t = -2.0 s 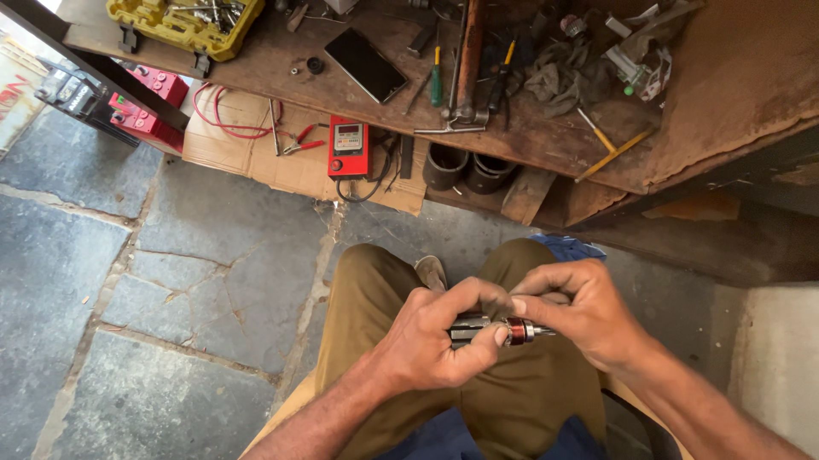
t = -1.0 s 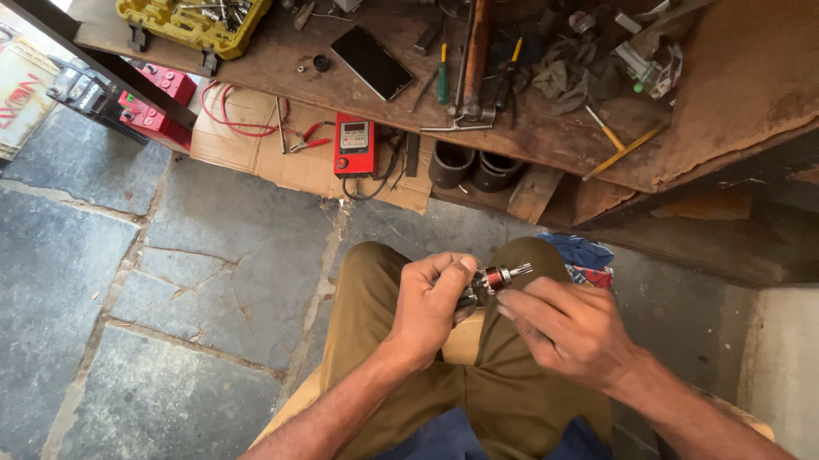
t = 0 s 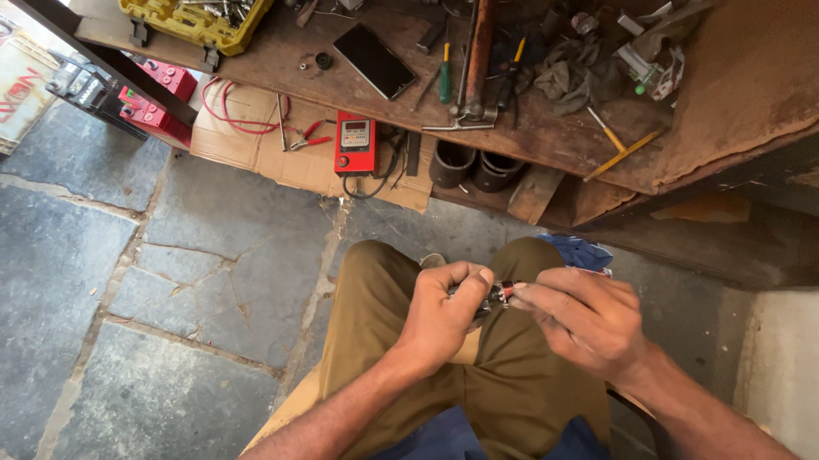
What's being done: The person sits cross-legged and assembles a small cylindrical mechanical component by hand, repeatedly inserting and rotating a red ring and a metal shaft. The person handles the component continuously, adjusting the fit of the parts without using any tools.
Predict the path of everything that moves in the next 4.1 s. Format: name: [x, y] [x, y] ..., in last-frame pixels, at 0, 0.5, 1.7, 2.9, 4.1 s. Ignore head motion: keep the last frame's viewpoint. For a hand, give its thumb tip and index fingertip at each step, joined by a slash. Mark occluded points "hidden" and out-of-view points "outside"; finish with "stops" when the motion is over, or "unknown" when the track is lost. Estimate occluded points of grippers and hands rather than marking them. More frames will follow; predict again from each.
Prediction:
metal motor armature with red ring and shaft: [494, 295] [497, 299] [508, 330] [484, 280] [500, 301]
left hand: [486, 272]/[495, 294] [495, 281]/[498, 293] [512, 330]/[504, 310] [466, 258]/[485, 277] [494, 277]/[501, 292]
right hand: [519, 299]/[524, 285] [527, 296]/[528, 283] [529, 306]/[529, 303] [508, 313]/[505, 297] [529, 302]/[529, 291]

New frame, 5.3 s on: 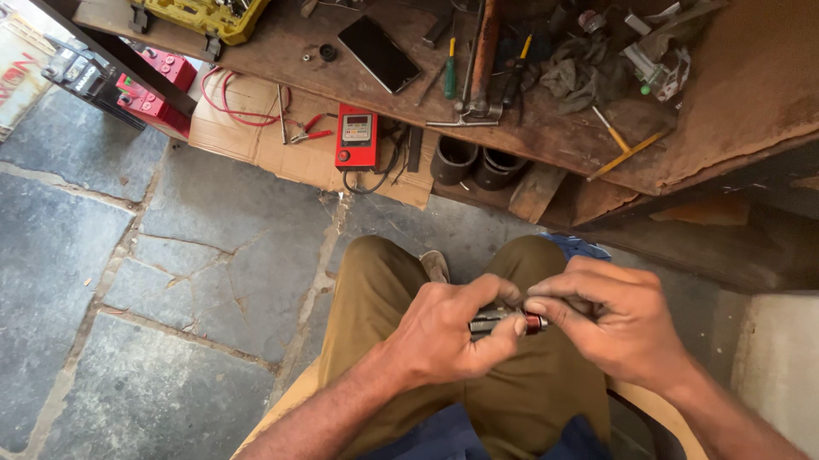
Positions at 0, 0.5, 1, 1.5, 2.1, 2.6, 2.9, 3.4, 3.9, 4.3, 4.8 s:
metal motor armature with red ring and shaft: [509, 322] [519, 330] [508, 293] [487, 260] [497, 273] [370, 172] [237, 140] [113, 163] [102, 175] [449, 207] [485, 255]
left hand: [518, 325]/[511, 298] [528, 345]/[522, 299] [495, 280]/[507, 273] [472, 242]/[496, 254] [514, 296]/[509, 249] [390, 182]/[383, 155] [233, 139]/[235, 127] [109, 158]/[118, 154] [112, 168]/[108, 163] [458, 226]/[449, 190] [501, 273]/[499, 237]
right hand: [538, 303]/[534, 289] [540, 305]/[534, 302] [527, 289]/[513, 289] [524, 299]/[511, 274] [535, 297]/[526, 280] [553, 267]/[532, 256] [628, 213]/[616, 203] [750, 170]/[743, 161] [788, 237]/[788, 235] [683, 202]/[696, 175] [540, 263]/[503, 217]

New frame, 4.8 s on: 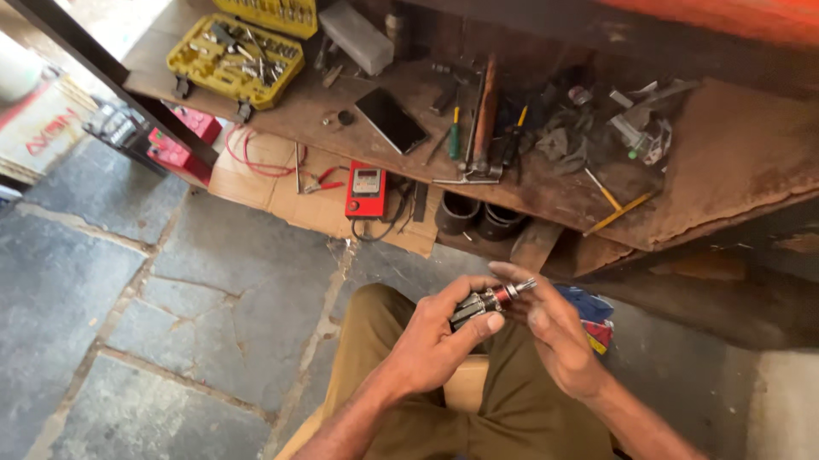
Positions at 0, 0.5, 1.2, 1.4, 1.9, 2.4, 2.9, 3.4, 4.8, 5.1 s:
metal motor armature with red ring and shaft: [485, 302] [472, 290] [477, 292] [474, 287] [487, 310] [487, 317] [490, 327] [492, 330] [478, 306] [483, 312]
left hand: [499, 318]/[497, 286] [480, 304]/[482, 277] [483, 298]/[485, 282] [477, 292]/[487, 280] [494, 316]/[494, 303] [497, 327]/[493, 309] [493, 341]/[490, 313] [494, 348]/[493, 307] [479, 309]/[480, 293] [487, 317]/[488, 298]
right hand: [534, 311]/[502, 268] [504, 309]/[497, 301] [504, 330]/[501, 314] [504, 327]/[499, 311] [520, 323]/[513, 309] [516, 320]/[516, 303] [519, 315]/[517, 299] [522, 315]/[520, 301] [508, 334]/[502, 318] [523, 324]/[511, 309]

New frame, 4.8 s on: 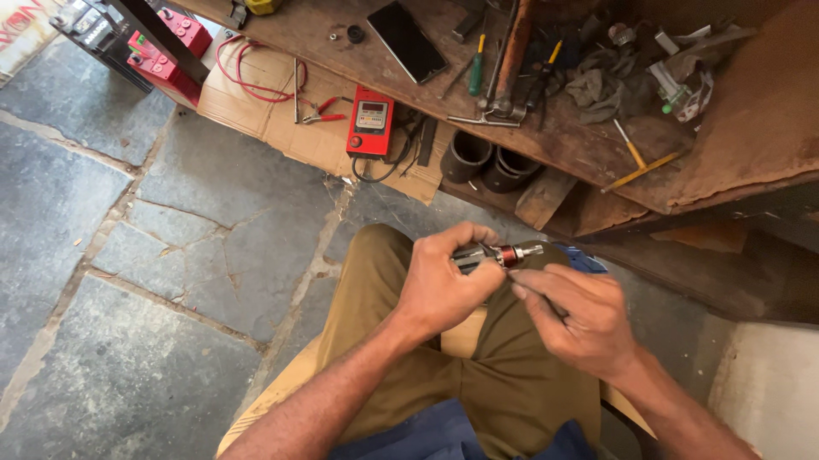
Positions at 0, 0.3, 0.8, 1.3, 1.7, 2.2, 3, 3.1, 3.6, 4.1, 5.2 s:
metal motor armature with red ring and shaft: [490, 257] [496, 264] [501, 269] [496, 262] [506, 282] [509, 298] [509, 304] [503, 290] [479, 255] [497, 268] [500, 298]
left hand: [493, 261]/[493, 243] [501, 269]/[502, 250] [505, 273]/[505, 259] [498, 265]/[501, 257] [512, 290]/[508, 270] [510, 308]/[511, 279] [507, 311]/[522, 278] [503, 296]/[513, 271] [481, 253]/[488, 245] [502, 270]/[498, 258] [503, 308]/[505, 278]
right hand: [522, 289]/[519, 272] [540, 280]/[531, 263] [544, 272]/[545, 257] [537, 286]/[537, 272] [541, 275]/[545, 260] [538, 277]/[537, 263] [534, 279]/[523, 275] [529, 276]/[517, 272] [513, 284]/[509, 268] [546, 287]/[528, 267] [530, 280]/[526, 271]

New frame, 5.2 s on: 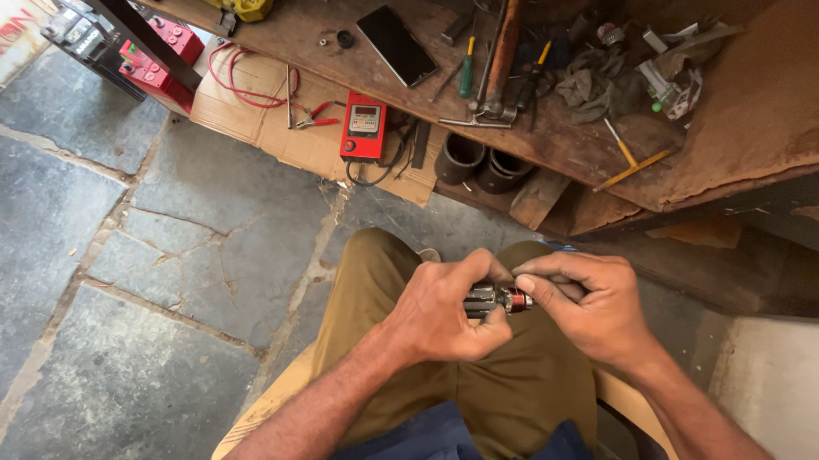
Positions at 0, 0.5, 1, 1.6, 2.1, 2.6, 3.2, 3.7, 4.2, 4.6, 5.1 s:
metal motor armature with red ring and shaft: [495, 300] [504, 305] [479, 261] [486, 260] [489, 283] [497, 287] [503, 290] [468, 238] [461, 229] [489, 263] [511, 309]
left hand: [498, 310]/[499, 280] [503, 311]/[518, 279] [479, 264]/[488, 250] [487, 266]/[488, 248] [495, 294]/[502, 267] [505, 309]/[506, 274] [521, 312]/[511, 257] [484, 260]/[484, 229] [477, 244]/[471, 219] [492, 280]/[491, 252] [511, 329]/[518, 294]
right hand: [526, 282]/[521, 272] [528, 279]/[520, 273] [505, 286]/[500, 274] [525, 291]/[519, 272] [524, 281]/[522, 267] [526, 274]/[525, 269] [532, 267]/[529, 264] [519, 270]/[515, 265] [512, 297]/[509, 283] [526, 289]/[529, 276] [538, 265]/[540, 256]

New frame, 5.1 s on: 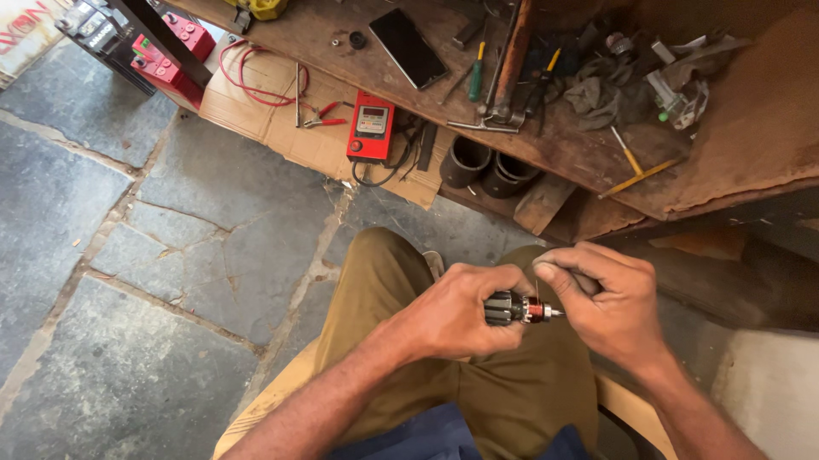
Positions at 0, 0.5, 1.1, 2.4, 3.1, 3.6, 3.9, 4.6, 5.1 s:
metal motor armature with red ring and shaft: [517, 309] [501, 276] [490, 259] [499, 280] [414, 198] [358, 175] [323, 163] [448, 215] [477, 251]
left hand: [516, 329]/[524, 294] [512, 297]/[511, 267] [496, 277]/[498, 241] [505, 297]/[509, 267] [431, 205]/[431, 189] [360, 169]/[361, 169] [324, 153]/[327, 147] [465, 224]/[459, 202] [496, 268]/[494, 243]
right hand: [544, 266]/[547, 257] [538, 272]/[531, 268] [515, 287]/[510, 277] [532, 271]/[526, 276] [527, 271]/[522, 275] [589, 233]/[583, 233] [629, 213]/[622, 210] [593, 230]/[613, 189] [508, 278]/[497, 255]

